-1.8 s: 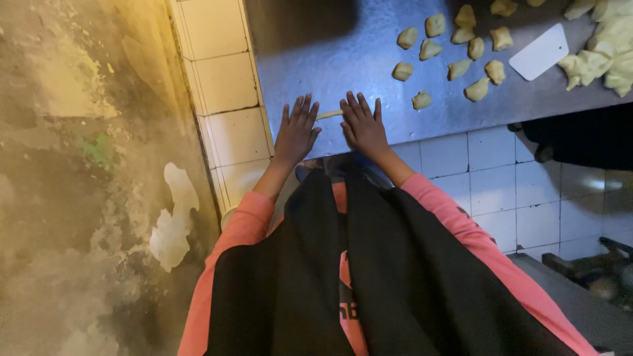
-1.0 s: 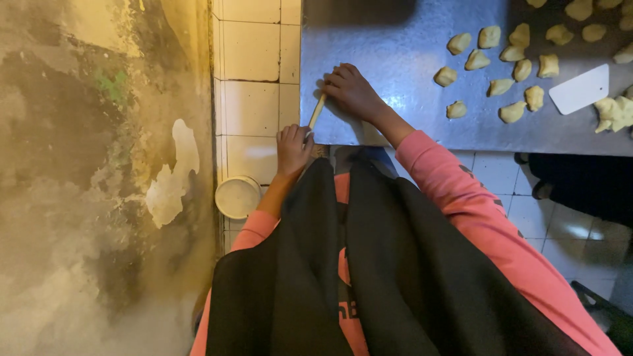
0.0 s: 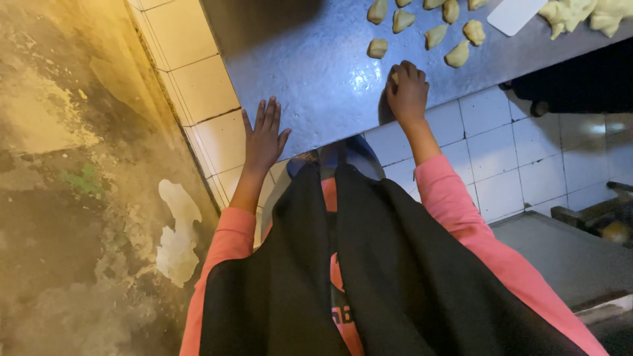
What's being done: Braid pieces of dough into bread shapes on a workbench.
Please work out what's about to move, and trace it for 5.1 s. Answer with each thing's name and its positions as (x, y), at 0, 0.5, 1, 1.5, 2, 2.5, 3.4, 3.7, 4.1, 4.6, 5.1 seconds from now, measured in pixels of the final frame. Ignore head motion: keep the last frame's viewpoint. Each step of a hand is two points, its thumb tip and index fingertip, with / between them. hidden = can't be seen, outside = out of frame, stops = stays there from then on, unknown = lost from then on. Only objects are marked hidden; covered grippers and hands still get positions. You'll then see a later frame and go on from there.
small dough piece: (397, 77) (374, 85) (348, 94) (319, 104) (330, 128) (349, 116) (308, 106) (276, 123) (287, 122) (303, 125) (303, 125)
left hand: (289, 130)/(278, 105) (291, 140)/(272, 111) (292, 139)/(272, 110) (357, 121)/(353, 92) (360, 134)/(362, 105) (344, 129)/(339, 99) (294, 103)/(295, 96) (268, 100)/(263, 97) (275, 102)/(270, 94) (274, 90)/(268, 71) (286, 91)/(284, 72)
right hand: (392, 82)/(397, 61) (311, 128)/(317, 95) (304, 117)/(317, 81) (313, 109)/(322, 70) (329, 156)/(335, 113) (341, 142)/(350, 107) (335, 116)/(335, 110) (295, 139)/(297, 130) (307, 168)/(294, 163) (421, 195)/(397, 205) outside

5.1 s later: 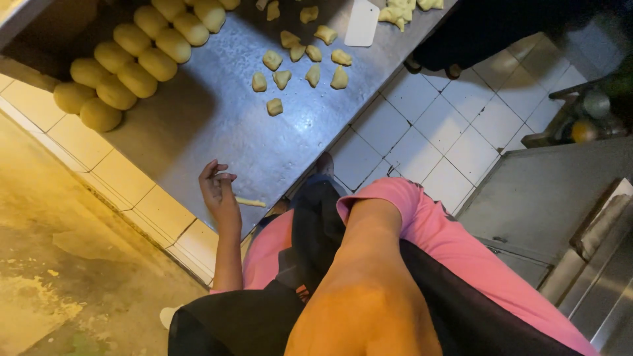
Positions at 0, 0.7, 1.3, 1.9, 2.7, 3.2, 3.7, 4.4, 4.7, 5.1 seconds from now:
small dough piece: (275, 107) (275, 107) (275, 107) (275, 116) (236, 136) (262, 168) (279, 166) (302, 163) (274, 175) (255, 216)
left hand: (225, 176)/(215, 162) (218, 178)/(213, 168) (222, 172)/(219, 164) (271, 125)/(272, 116) (227, 239)/(217, 231) (261, 197)/(250, 182) (265, 142)/(245, 126) (288, 183)/(277, 169) (281, 201)/(272, 200) (275, 228)/(266, 230)
right hand: outside (357, 277)/(345, 276) outside (358, 198)/(362, 190) (184, 158)/(172, 128) (270, 196)/(254, 167) (262, 177)/(242, 136) (322, 151)/(314, 140) (277, 152)/(273, 153) (237, 199)/(236, 195)

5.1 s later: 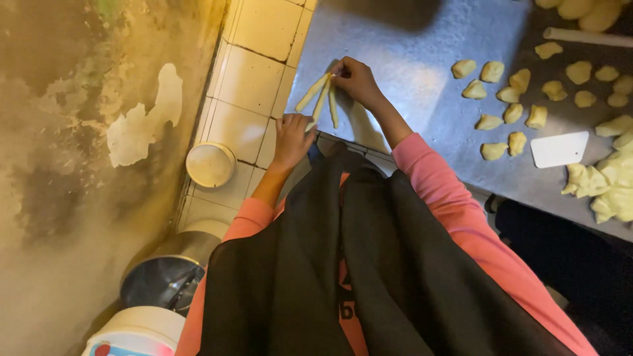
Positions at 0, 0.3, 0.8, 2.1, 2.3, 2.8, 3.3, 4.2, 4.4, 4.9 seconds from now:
pale dough strand: (312, 93) (312, 93) (307, 74) hidden hidden hidden hidden hidden hidden hidden
small dough braid: hidden hidden hidden (307, 60) (310, 66) (311, 63) (315, 69) stops
left hand: (317, 128)/(311, 120) (318, 132)/(317, 119) (300, 97)/(299, 86) (293, 62)/(294, 53) (307, 89)/(315, 83) (292, 72)/(296, 55) (314, 97)/(316, 89) (304, 80)/(304, 77) (308, 97)/(309, 88) (306, 115)/(311, 103)
right hand: (332, 77)/(335, 75) (335, 70)/(354, 63) (325, 64)/(353, 55) (301, 92)/(312, 92) (341, 78)/(333, 80) (315, 76)/(311, 76) (334, 85)/(340, 69) (292, 101)/(300, 81) (317, 95)/(327, 79) (313, 90)/(318, 89)

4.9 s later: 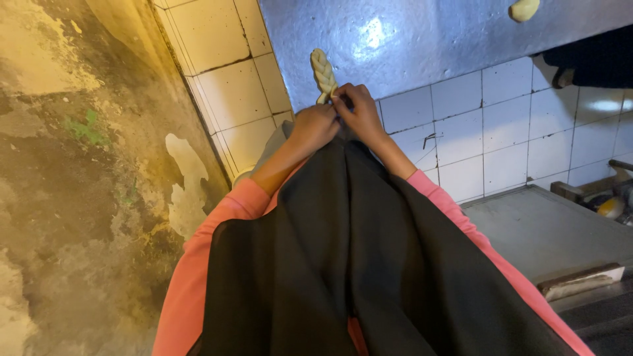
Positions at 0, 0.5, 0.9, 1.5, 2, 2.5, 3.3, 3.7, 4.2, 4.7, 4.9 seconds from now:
small dough braid: (323, 76) (330, 74) (330, 74) (333, 75) (336, 70) (339, 72) (344, 77) (341, 74) outside outside outside
small dough piece: hidden hidden hidden hidden hidden hidden hidden outside outside outside (401, 31)
left hand: (337, 123)/(335, 109) (333, 106)/(329, 100) (336, 111)/(338, 101) (332, 107)/(331, 93) (334, 107)/(335, 100) (335, 122)/(337, 110) (315, 74)/(324, 51) (324, 59)/(324, 54) outside (282, 77)/(285, 63) (290, 90)/(294, 74)
right hand: (335, 100)/(338, 95) (341, 124)/(338, 112) (349, 100)/(350, 91) (345, 109)/(345, 104) (345, 120)/(340, 108) (351, 105)/(351, 99) (342, 106)/(360, 88) (342, 100)/(351, 90) (324, 42)/(323, 31) outside (387, 53)/(382, 34)

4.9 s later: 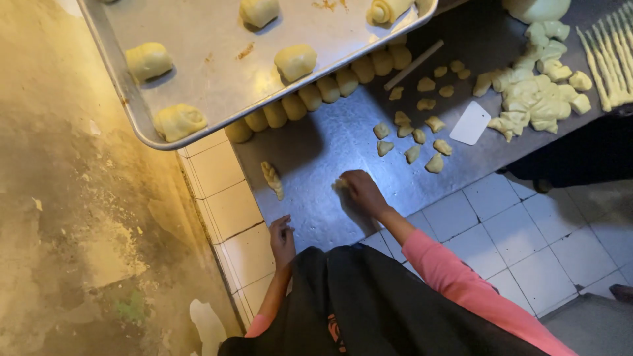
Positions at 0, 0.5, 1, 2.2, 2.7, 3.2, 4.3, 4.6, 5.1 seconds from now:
small dough piece: (341, 183) (341, 197) (340, 211) (332, 198) (317, 211) (299, 215) (303, 201) stops
small dough piece: (412, 153) (412, 153) (412, 153) (412, 153) (412, 153) (412, 153) (392, 162) (348, 192) (317, 175)
left hand: (288, 228)/(288, 217) (310, 249)/(309, 238) (344, 228)/(339, 213) (336, 217)/(327, 195) (308, 226)/(304, 222) (308, 234)/(301, 228) (320, 197)/(308, 178) (317, 197)/(306, 178) (313, 194)/(299, 178)
right hand: (350, 188)/(342, 178) (314, 212)/(310, 188) (323, 218)/(329, 187) (347, 218)/(342, 193) (338, 191)/(335, 188) (302, 194)/(294, 189) (391, 161)/(386, 156) (353, 209)/(339, 191) (305, 159)/(311, 135)

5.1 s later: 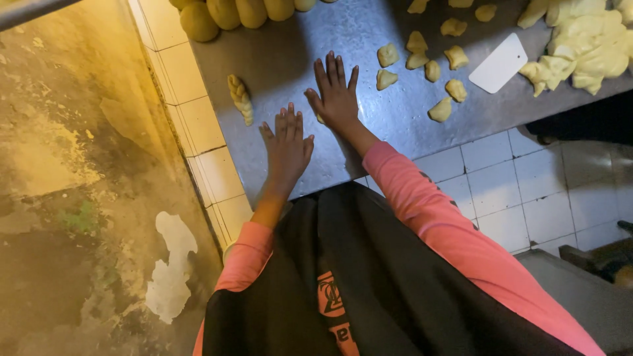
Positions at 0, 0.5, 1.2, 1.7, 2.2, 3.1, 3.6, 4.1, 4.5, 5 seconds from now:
small dough piece: (322, 118) (360, 144) (350, 147) (343, 158) (317, 159) (331, 144) stops
small dough piece: (440, 110) (440, 110) (440, 110) (440, 110) (440, 110) (391, 132) (379, 133) (366, 135) (356, 118) (375, 137)
left hand: (311, 137)/(296, 113) (356, 156)/(355, 127) (339, 162)/(335, 128) (318, 154)/(319, 148) (305, 122)/(298, 119) (308, 133)/(296, 110) (321, 141)/(314, 120) (396, 157)/(396, 130) (398, 115)/(393, 82) (371, 146)/(376, 122)
right hand: (307, 90)/(320, 58) (329, 179)/(336, 139) (341, 170)/(356, 133) (361, 152)/(362, 148) (325, 173)/(331, 168) (396, 138)/(394, 127) (334, 82)/(350, 48) (359, 155)/(367, 126) (355, 135)/(375, 94) (371, 151)/(381, 125)

